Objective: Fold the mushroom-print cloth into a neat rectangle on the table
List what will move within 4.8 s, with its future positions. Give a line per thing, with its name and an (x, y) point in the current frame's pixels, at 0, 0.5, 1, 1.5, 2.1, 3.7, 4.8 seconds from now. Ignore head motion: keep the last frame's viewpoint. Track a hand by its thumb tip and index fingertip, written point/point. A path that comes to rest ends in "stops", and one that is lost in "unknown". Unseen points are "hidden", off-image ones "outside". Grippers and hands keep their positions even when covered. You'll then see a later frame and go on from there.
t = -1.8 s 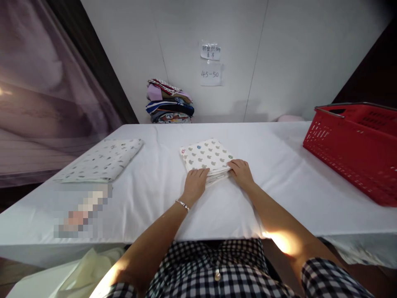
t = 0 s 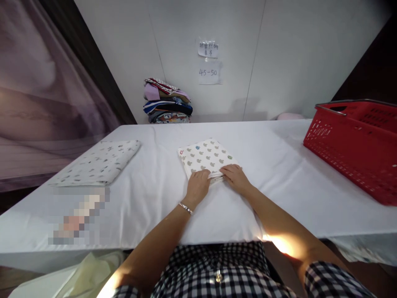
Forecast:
left hand: (209, 178)/(211, 175) (204, 179)/(209, 177) (205, 182)/(210, 181) (197, 185)/(204, 182) (188, 186)/(196, 177) (183, 151)/(180, 150) (192, 169)/(185, 163)
right hand: (224, 175)/(219, 172) (223, 174)/(217, 172) (223, 175)/(216, 173) (215, 182)/(208, 177) (206, 191)/(196, 184) (209, 192)/(196, 186) (228, 159)/(229, 154)

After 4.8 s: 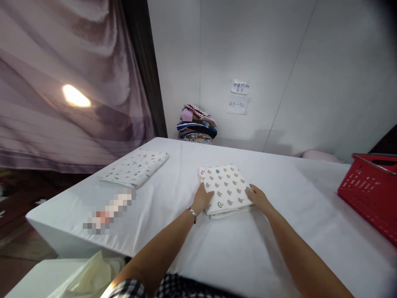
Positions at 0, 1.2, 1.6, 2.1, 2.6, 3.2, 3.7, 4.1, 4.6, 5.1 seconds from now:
left hand: (211, 191)/(205, 183) (223, 206)/(223, 194) (223, 206)/(223, 194) (220, 205)/(221, 197) (204, 195)/(204, 194) (203, 194)/(199, 201) (203, 195)/(200, 202) (202, 196)/(201, 202) (203, 196)/(201, 200) (202, 195)/(199, 192)
right hand: (248, 190)/(249, 184) (223, 177)/(225, 170) (223, 178)/(225, 171) (237, 196)/(238, 189) (245, 202)/(247, 193) (230, 208)/(226, 204) (212, 187)/(208, 182) (203, 178)/(203, 173) (203, 177)/(202, 172) (201, 211)/(202, 194)

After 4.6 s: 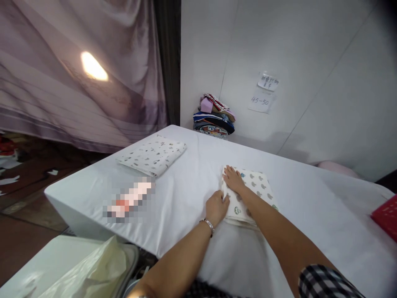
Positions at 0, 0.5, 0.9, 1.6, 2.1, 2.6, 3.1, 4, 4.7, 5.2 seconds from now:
left hand: (227, 196)/(224, 200) (226, 195)/(222, 191) (224, 190)/(224, 192) (227, 196)/(225, 192) (226, 197)/(225, 193) (227, 197)/(226, 189) (249, 227)/(253, 213) (248, 219)/(251, 216) (249, 210)/(249, 200) (248, 210)/(246, 199)
right hand: (224, 175)/(223, 169) (227, 214)/(227, 195) (237, 197)/(236, 191) (231, 214)/(227, 201) (263, 208)/(262, 201) (276, 214)/(277, 204) (276, 214)/(276, 203) (277, 229)/(268, 220) (276, 227)/(267, 222) (251, 192)/(246, 186)

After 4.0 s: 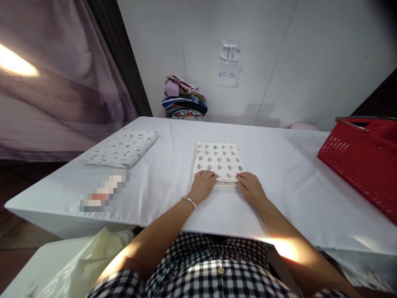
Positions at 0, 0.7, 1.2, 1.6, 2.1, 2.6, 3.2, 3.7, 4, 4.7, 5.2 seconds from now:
left hand: (216, 181)/(220, 179) (216, 174)/(216, 166) stops
right hand: (240, 181)/(234, 178) (237, 181)/(233, 179) (217, 160)/(214, 156) (201, 153)/(203, 146) (194, 151)/(196, 145) (190, 151)/(192, 145) (209, 149)/(211, 143) (209, 150)/(211, 144) (210, 150)/(211, 144) (213, 151)/(216, 144) (232, 153)/(237, 148)

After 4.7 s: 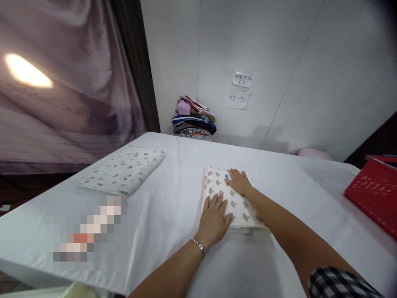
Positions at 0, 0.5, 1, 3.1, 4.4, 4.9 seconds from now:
white mushroom-print cloth: (232, 198) (232, 197) (233, 200) (228, 205) (228, 200) (229, 201)
left hand: (230, 215)/(228, 202) (231, 215)/(228, 201) (230, 214)/(228, 202) (207, 194)/(203, 195) (222, 215)/(221, 215) (221, 211)/(219, 214)
right hand: (226, 179)/(228, 171) (248, 185)/(252, 178) (258, 211)/(255, 201) unknown

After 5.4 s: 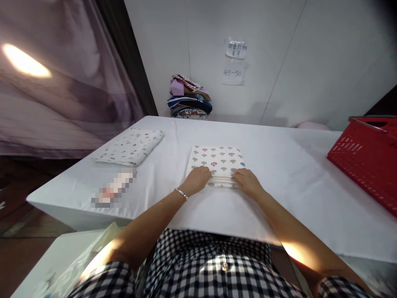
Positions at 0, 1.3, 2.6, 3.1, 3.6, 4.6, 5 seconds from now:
left hand: (210, 176)/(209, 178) (213, 175)/(212, 178) (212, 179)/(213, 180) (215, 179)/(215, 180) (215, 185)/(215, 186) (209, 180)/(211, 176) (208, 178)/(214, 176)
right hand: (235, 177)/(232, 180) (231, 177)/(230, 179) (233, 181)/(230, 181) (227, 180)/(224, 178) (226, 181)/(224, 181) (227, 184)/(222, 182) (227, 184)/(222, 181)

